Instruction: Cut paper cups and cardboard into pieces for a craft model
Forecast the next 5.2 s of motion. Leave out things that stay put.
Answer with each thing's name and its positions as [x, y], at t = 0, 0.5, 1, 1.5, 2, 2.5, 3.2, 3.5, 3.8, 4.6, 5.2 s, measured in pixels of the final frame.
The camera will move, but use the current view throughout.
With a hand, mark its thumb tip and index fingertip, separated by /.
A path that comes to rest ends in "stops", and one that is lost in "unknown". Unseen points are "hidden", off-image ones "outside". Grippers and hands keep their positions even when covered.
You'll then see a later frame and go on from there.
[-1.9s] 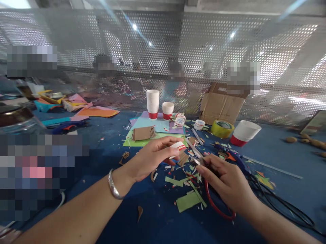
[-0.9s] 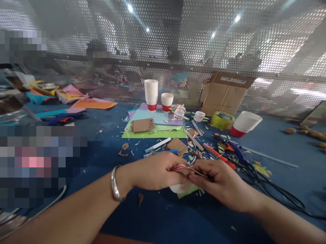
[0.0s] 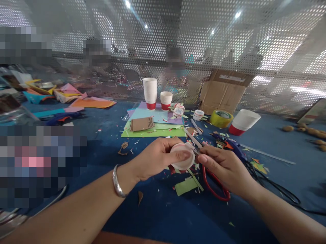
small white paper cup piece with red stripes: [182, 157] [184, 159] [185, 163] [186, 162] [184, 161] [184, 161] [185, 161] [184, 163] [183, 163] [182, 166] [184, 162]
small metal snips: [201, 154] [201, 161] [205, 167] [205, 166] [203, 164] [202, 164] [203, 164] [202, 166] [202, 166] [199, 168] [207, 147]
left hand: [194, 155]/[191, 159] [198, 166]/[195, 168] [193, 171]/[199, 169] [193, 166]/[201, 165] [194, 169]/[188, 173] [193, 170]/[187, 174] [197, 170]/[185, 175] [193, 174]/[187, 178] [189, 170]/[186, 177] [192, 177]/[182, 178] [196, 169]/[192, 167]
right hand: [197, 155]/[202, 167] [195, 166]/[205, 175] [196, 172]/[208, 179] [197, 170]/[211, 177] [196, 168]/[209, 181] [196, 167]/[208, 181] [196, 167]/[208, 180] [194, 170]/[207, 183] [194, 170]/[206, 182] [190, 172]/[202, 184] [204, 150]/[213, 167]

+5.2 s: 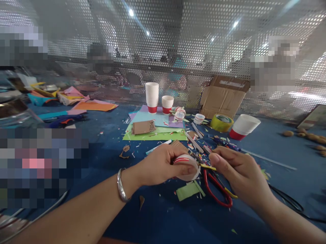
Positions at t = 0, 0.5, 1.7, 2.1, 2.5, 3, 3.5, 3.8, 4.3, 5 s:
small white paper cup piece with red stripes: [186, 166] [179, 157] [179, 157] [179, 156] [183, 159] [182, 155] [188, 164] [190, 164] [187, 156] [182, 151]
small metal snips: [209, 151] [201, 157] [198, 160] [199, 158] [202, 157] [203, 155] [205, 157] [204, 156] [206, 151] [199, 162]
left hand: [198, 173]/[194, 171] [189, 159]/[184, 162] [185, 158]/[177, 161] [187, 152]/[182, 156] [193, 155]/[186, 156] [193, 157]/[188, 158] [192, 172]/[193, 169] [200, 168]/[199, 161] [196, 170]/[197, 148] [194, 168]/[191, 143]
right hand: [207, 155]/[215, 171] [197, 159]/[205, 172] [196, 165]/[213, 181] [198, 162]/[210, 177] [198, 160]/[207, 171] [201, 158]/[206, 166] [195, 159]/[199, 167] [195, 159]/[198, 165] [202, 155]/[207, 166] [194, 168]/[208, 182]

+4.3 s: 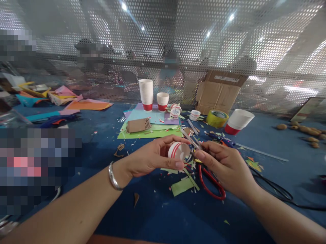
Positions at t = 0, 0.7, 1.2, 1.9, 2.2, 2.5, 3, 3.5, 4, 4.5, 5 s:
small white paper cup piece with red stripes: [179, 152] [175, 148] [178, 151] [176, 142] [178, 147] [180, 149] [180, 149] [178, 147] [182, 165] [181, 172] [180, 177]
small metal snips: [198, 147] [192, 158] [192, 159] [193, 156] [194, 155] [194, 158] [195, 157] [198, 156] [195, 166] [195, 167] [196, 159]
left hand: [187, 166]/[190, 144] [187, 164]/[184, 139] [189, 170]/[191, 140] [182, 156]/[182, 133] [177, 158]/[189, 141] [175, 158]/[189, 144] [180, 161]/[190, 142] [184, 153]/[189, 149] [190, 169]/[181, 180] [186, 169]/[182, 174] [192, 177]/[185, 181]
right hand: [194, 151]/[200, 162] [186, 163]/[201, 177] [187, 165]/[202, 180] [189, 162]/[207, 176] [191, 159]/[206, 174] [191, 160]/[210, 175] [191, 160]/[210, 175] [190, 163]/[205, 168] [194, 171]/[193, 172] [188, 171]/[190, 178] [190, 175]/[195, 182]

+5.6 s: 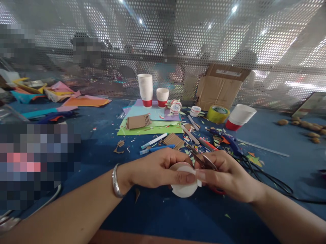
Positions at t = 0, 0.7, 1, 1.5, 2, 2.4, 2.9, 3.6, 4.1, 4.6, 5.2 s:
small white paper cup piece with red stripes: [184, 180] [182, 149] [182, 150] [182, 150] [181, 166] [181, 175] [181, 151] [184, 152] [186, 153] [183, 163] [187, 180]
small metal snips: [204, 160] [199, 148] [198, 152] [199, 154] [199, 161] [200, 160] [200, 151] [200, 156] [204, 156] [200, 151] [207, 155]
left hand: [199, 180]/[189, 182] [190, 149]/[181, 150] [190, 155]/[183, 154] [189, 154]/[184, 154] [191, 163]/[185, 168] [195, 175]/[190, 177] [191, 147]/[184, 149] [193, 158]/[189, 157] [193, 157]/[185, 158] [196, 162]/[189, 165] [206, 179]/[193, 177]
right hand: [194, 174]/[205, 183] [192, 153]/[199, 162] [191, 157]/[199, 164] [192, 161]/[203, 165] [188, 165]/[196, 175] [191, 172]/[201, 181] [193, 155]/[198, 159] [194, 162]/[203, 168] [195, 162]/[206, 168] [193, 159]/[200, 169] [201, 170]/[205, 178]

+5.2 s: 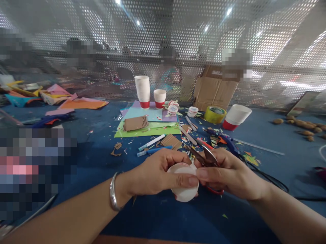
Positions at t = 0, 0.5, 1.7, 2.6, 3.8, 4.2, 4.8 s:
small white paper cup piece with red stripes: [183, 182] [171, 151] [171, 154] [170, 158] [173, 149] [171, 150] [176, 159]
small metal snips: [202, 156] [195, 144] [191, 155] [191, 155] [194, 150] [192, 152] [197, 147]
left hand: [202, 181]/[190, 178] [179, 153]/[174, 155] [174, 157]/[169, 161] [183, 163]/[177, 160] [187, 154]/[177, 153] [186, 155]/[177, 155] [193, 162]/[186, 158]
right hand: [196, 171]/[201, 180] [195, 150]/[202, 163] [187, 160]/[207, 172] [190, 168]/[211, 174] [192, 157]/[211, 167] [189, 159]/[211, 167] [197, 154]/[210, 164]

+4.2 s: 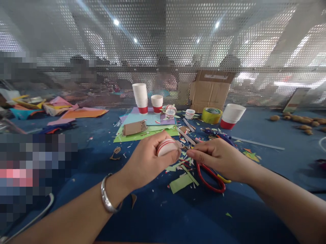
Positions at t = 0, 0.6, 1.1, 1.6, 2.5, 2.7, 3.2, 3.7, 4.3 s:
small white paper cup piece with red stripes: [168, 148] [173, 156] [178, 170] [179, 166] [177, 155] [177, 156] [178, 157] [177, 155] [175, 155]
small metal snips: [189, 148] [193, 143] [193, 151] [196, 146] [190, 152] [191, 155] [193, 155] [191, 155] [190, 155]
left hand: [183, 152]/[174, 153] [189, 157]/[183, 155] [196, 173]/[191, 173] [195, 166]/[188, 166] [191, 159]/[190, 158] [189, 161]/[186, 161] [192, 162]/[190, 160] [188, 161]/[186, 161] [189, 161]/[185, 162]
right hand: [186, 155]/[209, 163] [192, 148]/[208, 159] [190, 167]/[194, 176] [191, 159]/[196, 168] [185, 157]/[195, 163] [186, 159]/[198, 166] [188, 160]/[202, 166] [185, 160]/[196, 164] [185, 161]/[197, 165]

